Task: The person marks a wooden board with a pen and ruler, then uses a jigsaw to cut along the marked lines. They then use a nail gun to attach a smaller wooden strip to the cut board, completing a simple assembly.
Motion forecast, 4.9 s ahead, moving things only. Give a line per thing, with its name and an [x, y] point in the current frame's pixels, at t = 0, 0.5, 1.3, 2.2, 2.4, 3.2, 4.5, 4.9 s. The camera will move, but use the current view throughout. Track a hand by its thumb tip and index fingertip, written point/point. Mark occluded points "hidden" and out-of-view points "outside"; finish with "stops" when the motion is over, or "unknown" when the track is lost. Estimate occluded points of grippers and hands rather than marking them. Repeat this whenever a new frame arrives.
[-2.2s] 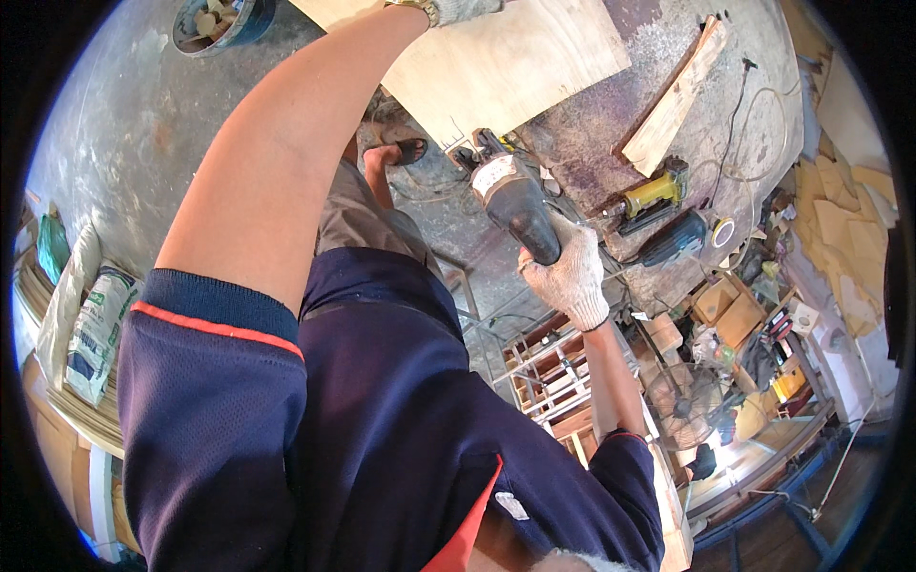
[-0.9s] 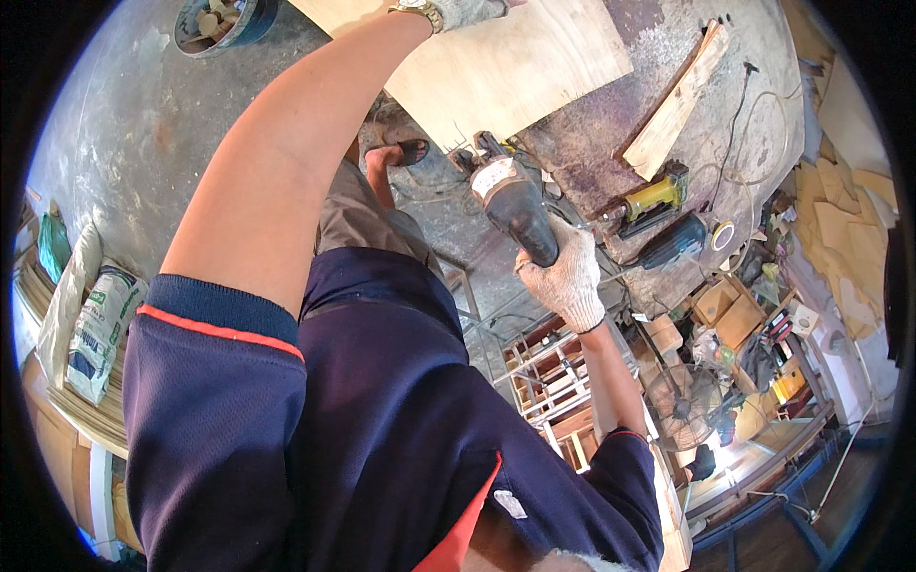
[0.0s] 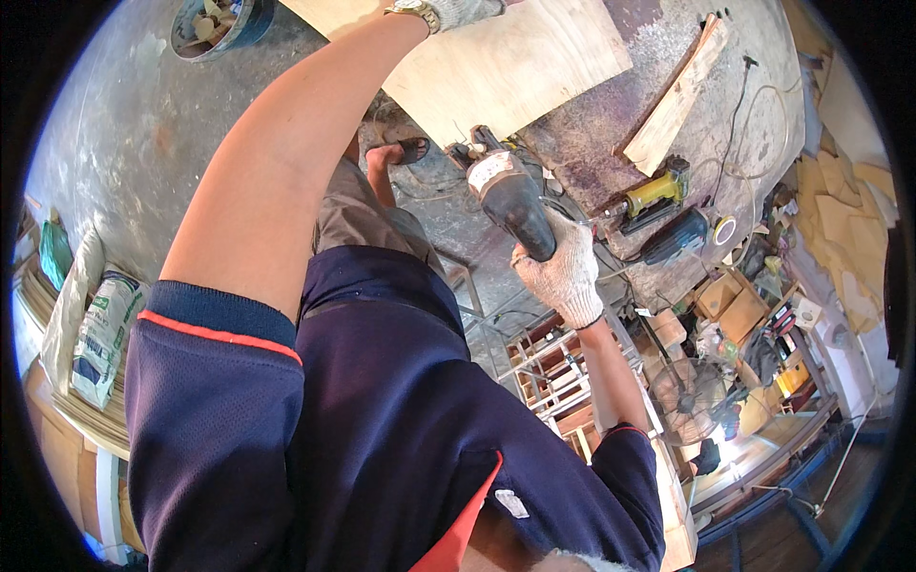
blue and black jigsaw: [508, 193] [506, 191] [502, 188] [456, 301] [439, 300] [449, 247] [486, 173] [485, 173]
wide plywood board: [490, 60] [483, 56] [474, 49] outside outside outside [464, 12] [463, 13]
right hand: [519, 249]/[526, 225] [516, 245]/[525, 221] [511, 245]/[519, 217] [454, 321]/[457, 314] [434, 321]/[435, 317] [435, 279]/[444, 271] [510, 225]/[511, 194] [509, 224]/[513, 199]

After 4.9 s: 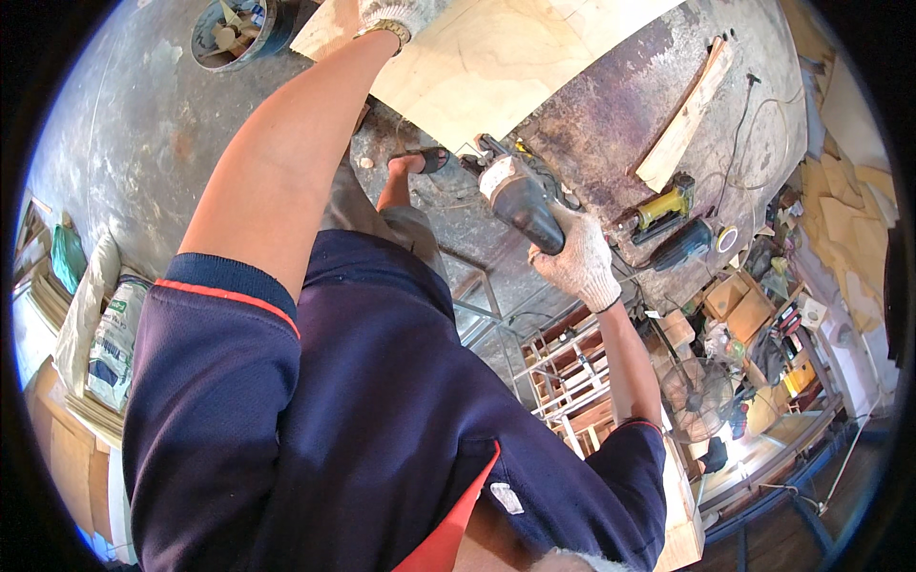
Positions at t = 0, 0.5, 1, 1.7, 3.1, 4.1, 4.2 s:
blue and black jigsaw: [518, 197] [517, 195] [511, 192] [505, 187] [495, 181] [535, 247] [532, 252]
right hand: [539, 242]/[542, 220] [535, 245]/[543, 224] [529, 243]/[536, 221] [524, 236]/[526, 212] [517, 230]/[521, 212] [542, 306]/[552, 277] [534, 310]/[545, 281]

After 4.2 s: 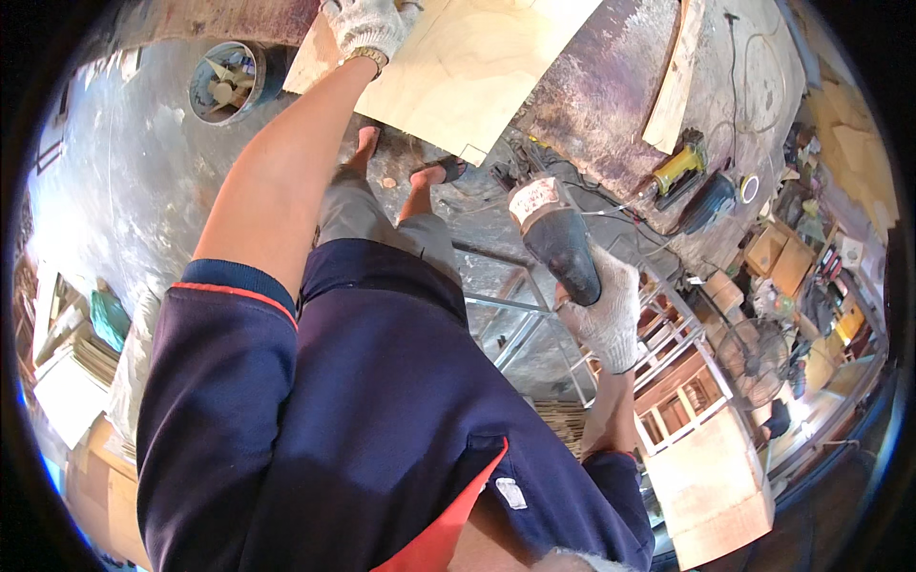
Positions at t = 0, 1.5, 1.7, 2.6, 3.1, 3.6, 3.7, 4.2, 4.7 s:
blue and black jigsaw: [551, 233] [467, 197] [469, 197] [467, 194] [472, 191] [478, 187] [479, 187] [484, 181] [499, 185]
wide plywood board: [462, 50] [499, 11] [501, 7] [505, 3] outside outside outside outside outside
left hand: outside [450, 63]/[495, 43] [448, 62]/[494, 42] stops
right hand: [563, 288]/[569, 259] [425, 242]/[440, 232] [425, 242]/[440, 233] [422, 237]/[439, 232] [426, 231]/[443, 221] [429, 226]/[449, 214] [428, 225]/[450, 213] [433, 217]/[451, 209] [452, 203]/[464, 203]

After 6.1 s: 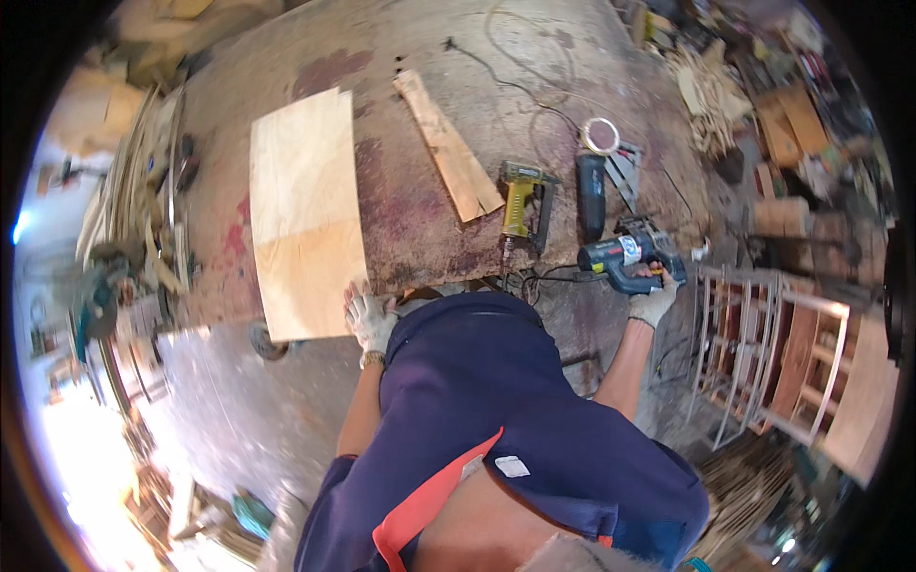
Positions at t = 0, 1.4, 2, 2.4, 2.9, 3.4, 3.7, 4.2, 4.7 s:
blue and black jigsaw: [634, 257] [633, 224] stops
wide plywood board: [306, 212] [305, 182] [277, 132] stops
narrow wooden strip: [448, 146] [454, 130] [430, 239] [429, 260] [401, 236] [393, 236] stops
left hand: [389, 300]/[360, 281] [338, 256]/[323, 231] [328, 195]/[313, 171] [389, 251]/[412, 229] [377, 239]/[399, 217] [416, 278]/[434, 268] [416, 279]/[436, 272] [414, 278]/[433, 272] [423, 285]/[438, 276]
right hand: [665, 268]/[660, 264] [471, 202]/[489, 183] [464, 325]/[473, 309] [481, 338]/[483, 337] [453, 302]/[453, 299] [438, 306]/[447, 301] [439, 304]/[447, 301] [440, 309]/[451, 302] [447, 307]/[453, 294]

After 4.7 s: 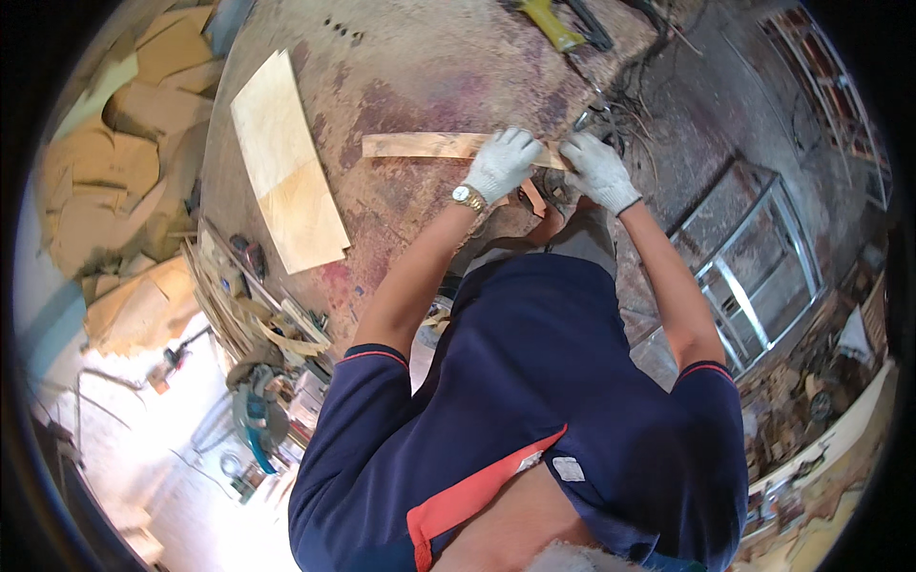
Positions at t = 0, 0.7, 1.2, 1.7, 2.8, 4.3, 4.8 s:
left hand: [530, 167]/[537, 147] [374, 142]/[372, 142] [376, 142]/[373, 142] [428, 127]/[392, 125] [512, 120]/[479, 94] unknown
right hand: [569, 171]/[565, 153] [581, 169]/[570, 147] [584, 165]/[570, 142] [579, 172]/[570, 152] [571, 175]/[575, 171] outside unknown

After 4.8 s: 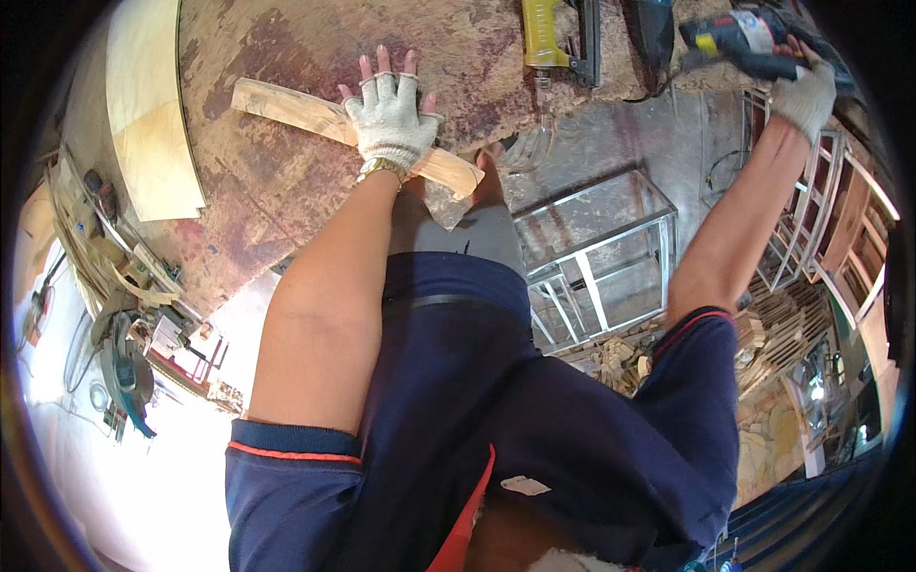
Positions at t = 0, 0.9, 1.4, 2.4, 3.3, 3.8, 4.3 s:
blue and black jigsaw: [754, 41] [490, 271] [474, 248] [467, 252] [468, 246] [473, 241] [476, 234]
left hand: [431, 96]/[412, 51] [426, 100]/[416, 51] [428, 102]/[418, 51] [433, 102]/[426, 49] [441, 94]/[427, 46] [444, 97]/[432, 49] [447, 98]/[434, 49]
right hand: [794, 56]/[795, 44] [487, 303]/[505, 287] [471, 278]/[489, 262] [470, 283]/[484, 263] [477, 288]/[489, 270] [482, 288]/[494, 264] [486, 287]/[496, 262]

